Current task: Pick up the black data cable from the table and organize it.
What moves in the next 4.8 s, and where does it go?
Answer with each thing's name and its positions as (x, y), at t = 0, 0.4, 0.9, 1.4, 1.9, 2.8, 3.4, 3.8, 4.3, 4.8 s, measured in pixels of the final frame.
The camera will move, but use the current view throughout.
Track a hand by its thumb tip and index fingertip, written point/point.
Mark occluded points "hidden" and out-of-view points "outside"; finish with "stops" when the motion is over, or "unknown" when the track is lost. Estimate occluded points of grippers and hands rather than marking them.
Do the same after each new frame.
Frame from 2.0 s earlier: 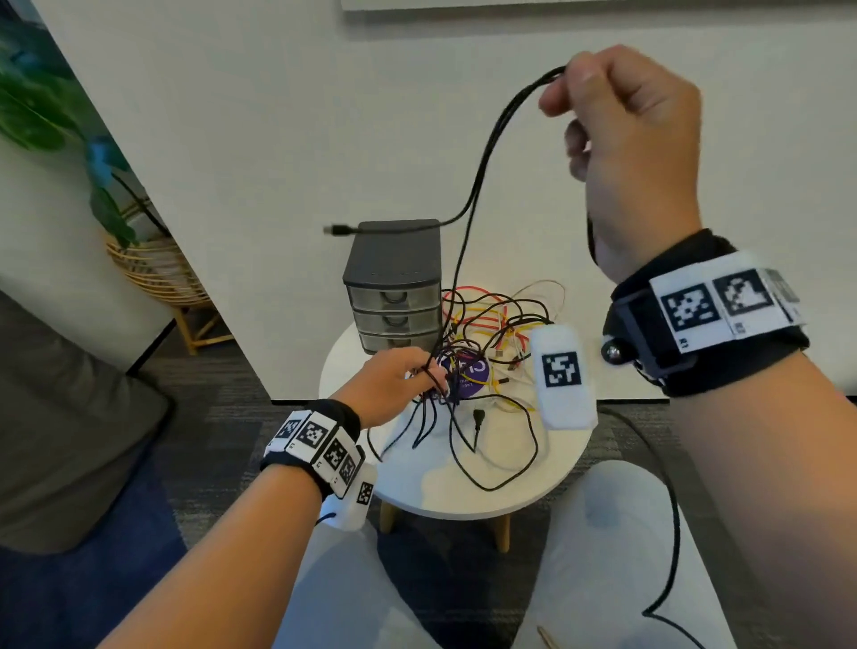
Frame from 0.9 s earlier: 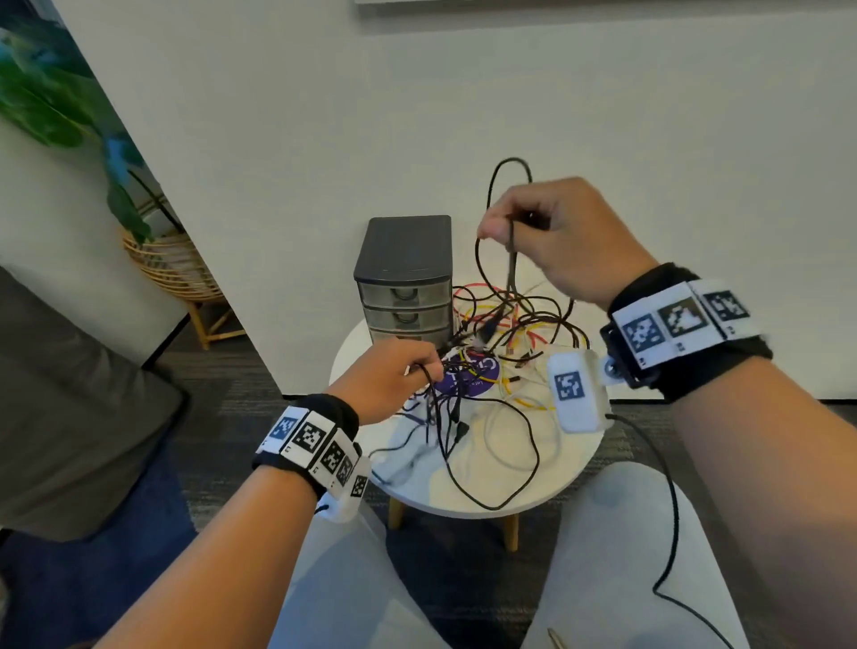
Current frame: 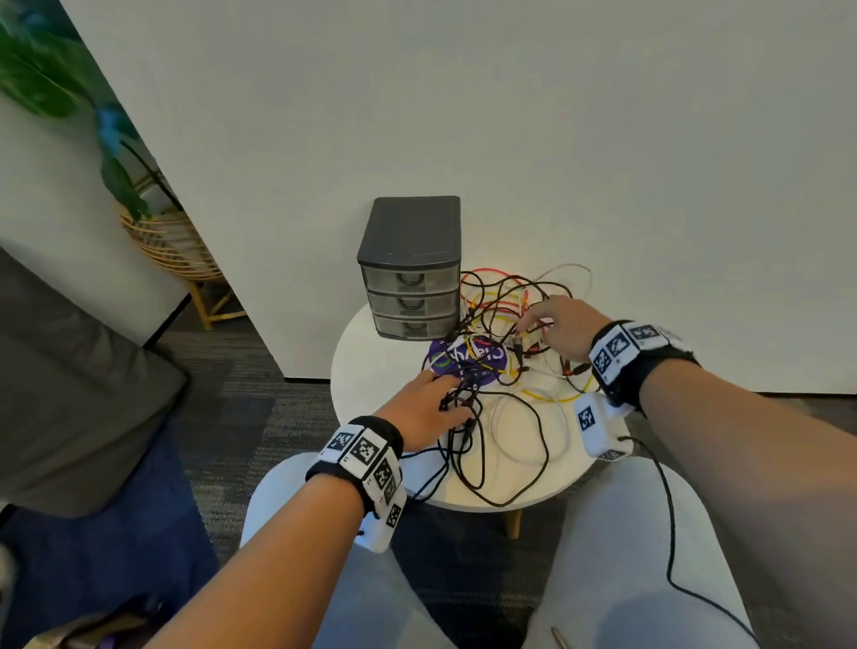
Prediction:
black data cable: (469, 408) (471, 408) (457, 405) (445, 398) (420, 374) (428, 370) (432, 359) (460, 326) (469, 285) (553, 169)
tangle of black, red and yellow cables: (502, 318) (504, 320) (493, 328) (506, 339) (516, 328) stops
left hand: (468, 408)/(460, 380) (467, 407)/(460, 378) (433, 405)/(432, 374) (413, 379)/(418, 345) (387, 350)/(396, 321) (397, 345)/(405, 318) (421, 321)/(432, 318) (399, 306)/(424, 301) (416, 284)/(438, 261) (445, 328)/(451, 337)
right hand: (558, 332)/(518, 335) (555, 320)/(522, 302) (526, 338)/(507, 310) (502, 367)/(491, 348) (456, 405)/(449, 365) (475, 327)/(459, 317) (449, 298)/(454, 310) (510, 249)/(500, 277) (537, 209)/(516, 229) (693, 74)/(653, 87)

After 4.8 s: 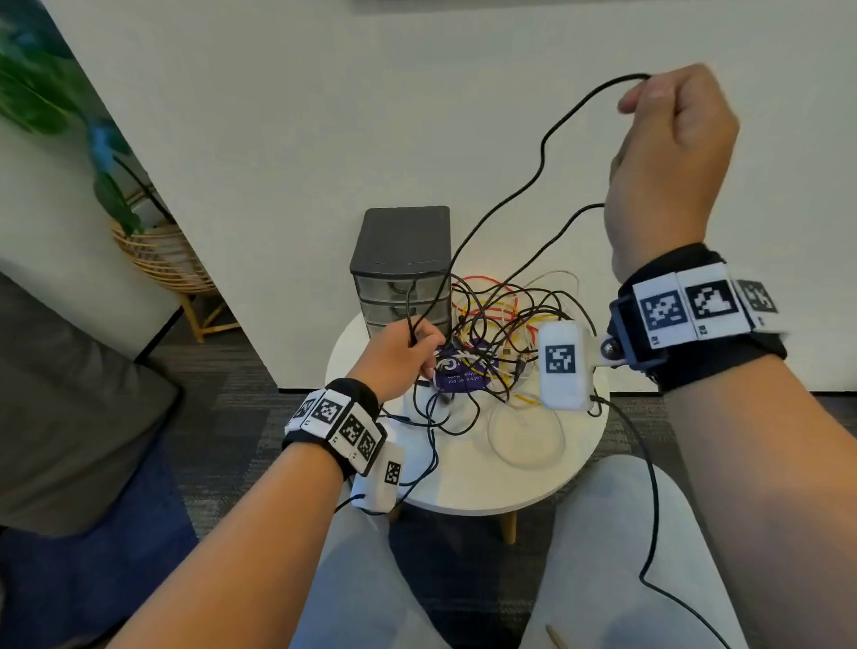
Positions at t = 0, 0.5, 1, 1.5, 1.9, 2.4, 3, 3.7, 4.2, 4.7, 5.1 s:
black data cable: (536, 181) (578, 141) (506, 198) (560, 164) (473, 315) (483, 269) (538, 183) (443, 310) (455, 240) (565, 132) (491, 232)
left hand: (437, 334)/(443, 344) (401, 328)/(401, 340) (464, 337)/(453, 267) (474, 321)/(470, 352) (469, 286)/(458, 318) (490, 310)/(469, 321) (445, 313)/(445, 337) (428, 283)/(435, 296) (446, 263)/(451, 291) (449, 284)/(457, 313) (469, 281)/(463, 311)
right hand: (660, 94)/(624, 105) (789, 103)/(750, 96) (625, 144)/(593, 152) (802, 9)/(757, 17) (490, 297)/(464, 271) (481, 210)/(474, 236) (611, 76)/(594, 94) (437, 296)/(457, 312) (478, 193)/(480, 213) (647, 36)/(627, 58) (481, 249)/(482, 252)

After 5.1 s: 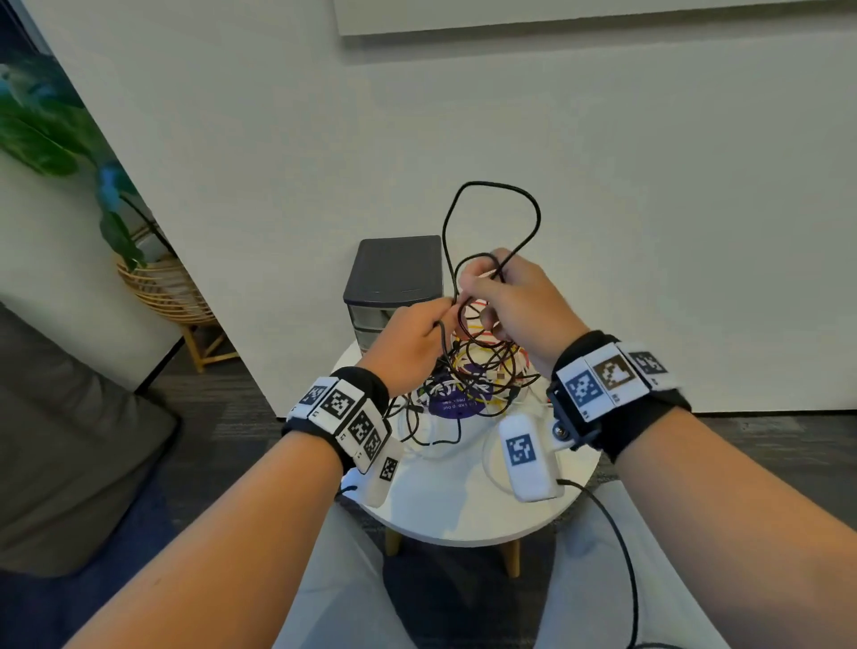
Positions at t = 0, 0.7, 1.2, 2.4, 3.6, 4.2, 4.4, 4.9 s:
black data cable: (475, 261) (464, 289) (511, 205) (497, 330) (455, 411) (454, 295) (451, 280) (423, 367)
tangle of black, red and yellow cables: (487, 364) (487, 364) (487, 364) (508, 340) (472, 362) stops
left hand: (457, 309)/(451, 338) (452, 329)/(461, 339) (448, 326)/(454, 359) (475, 318)/(488, 294) (421, 397)/(455, 388) (396, 348)/(403, 383) (357, 330)/(367, 363) (355, 345)/(380, 358)
right hand: (466, 278)/(466, 281) (443, 288)/(433, 302) (520, 174)/(501, 200) (510, 350)/(511, 293) (479, 431)/(460, 418) (483, 276)/(503, 306) (503, 249)/(511, 282) (482, 387)/(481, 407)

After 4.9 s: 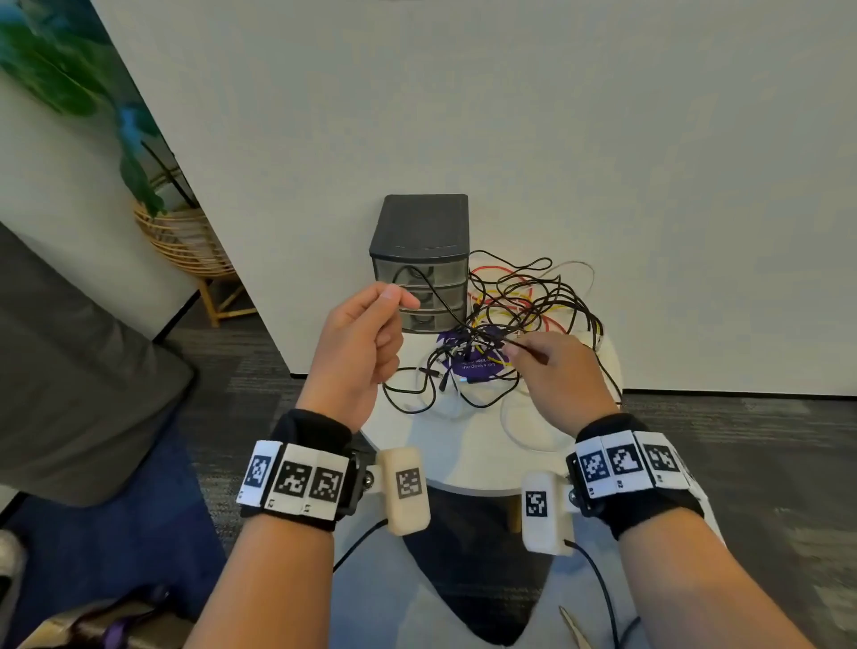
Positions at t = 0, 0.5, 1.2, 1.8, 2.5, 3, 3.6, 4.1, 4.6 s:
black data cable: (455, 318) (482, 262) (518, 177) (554, 141) (483, 172) (512, 128) (522, 205) (510, 163) (494, 124)
left hand: (391, 292)/(416, 306) (361, 273)/(384, 239) (467, 272)/(471, 291) (417, 166)/(448, 175) (473, 168)/(490, 179) (485, 276)/(478, 306) (424, 187)/(435, 212) (427, 98)/(462, 124) (481, 237)/(494, 269)
right hand: (510, 343)/(508, 362) (583, 283)/(572, 275) (584, 104)/(563, 146) (627, 217)/(600, 216) (500, 191)/(491, 176) outside (607, 119)/(584, 134) (567, 248)/(530, 206) (564, 56)/(531, 89)

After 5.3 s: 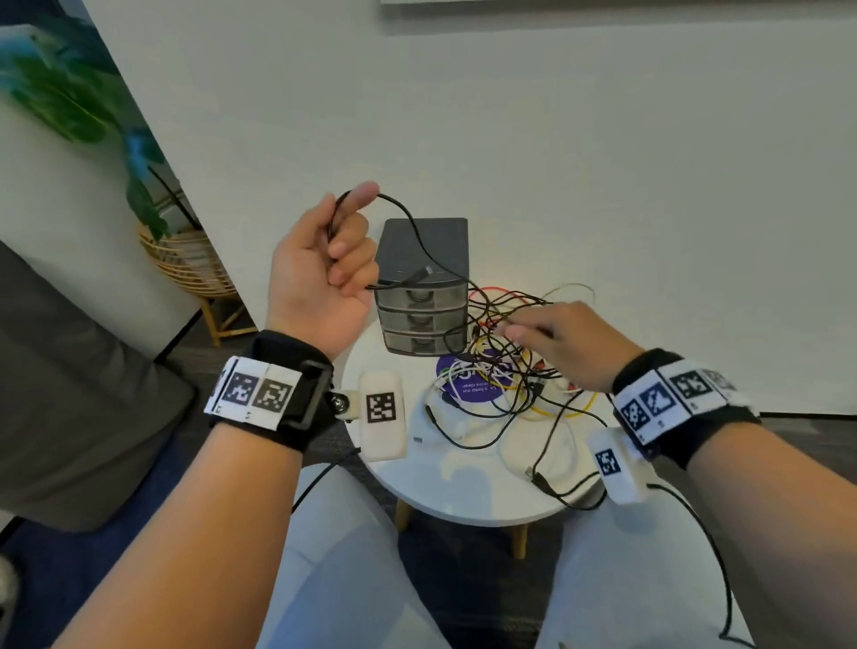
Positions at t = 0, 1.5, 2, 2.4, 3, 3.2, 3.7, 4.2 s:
black data cable: (428, 254) (434, 291) (462, 232) (437, 275) (460, 267) (444, 295) (466, 271) (471, 292)
left hand: (341, 205)/(381, 194) (420, 209)/(458, 201) (444, 239)/(463, 274) (411, 190)/(454, 184) (438, 225)/(468, 216) (442, 247)/(460, 230) (456, 242)/(507, 262) (470, 289)/(490, 310)
right hand: (504, 326)/(509, 343) (481, 313)/(490, 348) (466, 235)/(498, 239) (461, 310)/(486, 338) (508, 302)/(517, 319) (488, 341)/(511, 357) (511, 243)/(533, 279) (486, 322)/(497, 350)

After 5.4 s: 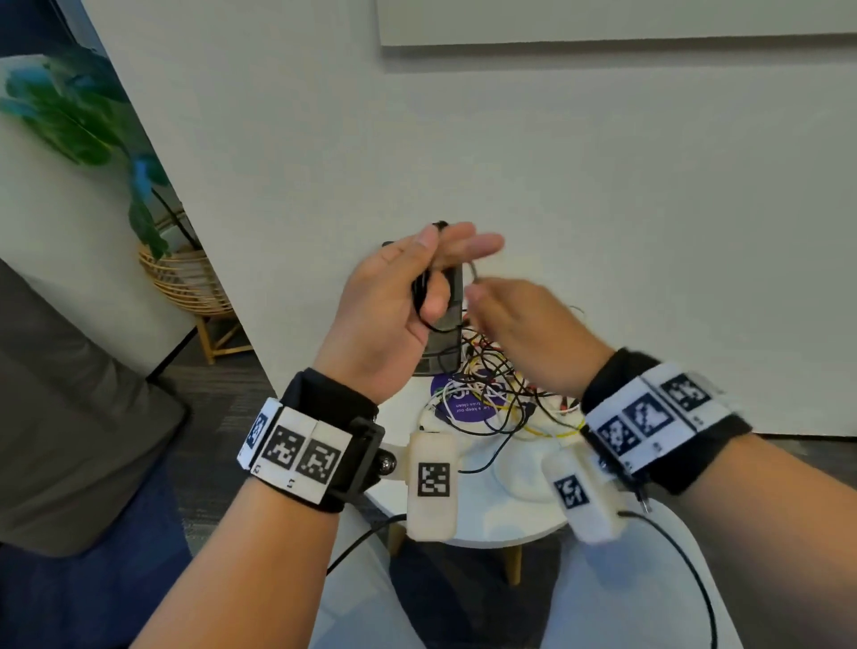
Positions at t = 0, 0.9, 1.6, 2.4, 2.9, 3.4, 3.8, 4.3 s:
black data cable: (428, 288) (415, 308) (448, 358) (467, 397) (478, 394) (490, 387) (485, 374) (490, 382)
left hand: (428, 236)/(468, 239) (414, 264)/(445, 264) (448, 295)/(451, 339) (462, 355)/(458, 364) (474, 348)/(476, 363) (474, 330)/(476, 349) (479, 329)/(477, 338) (472, 366)/(479, 354)
right hand: (467, 286)/(454, 325) (436, 358)/(445, 369) (436, 335)/(444, 315) (497, 366)/(486, 360) (493, 380)/(496, 351) (481, 364)/(503, 325) (504, 357)/(518, 316) (505, 360)/(517, 327)

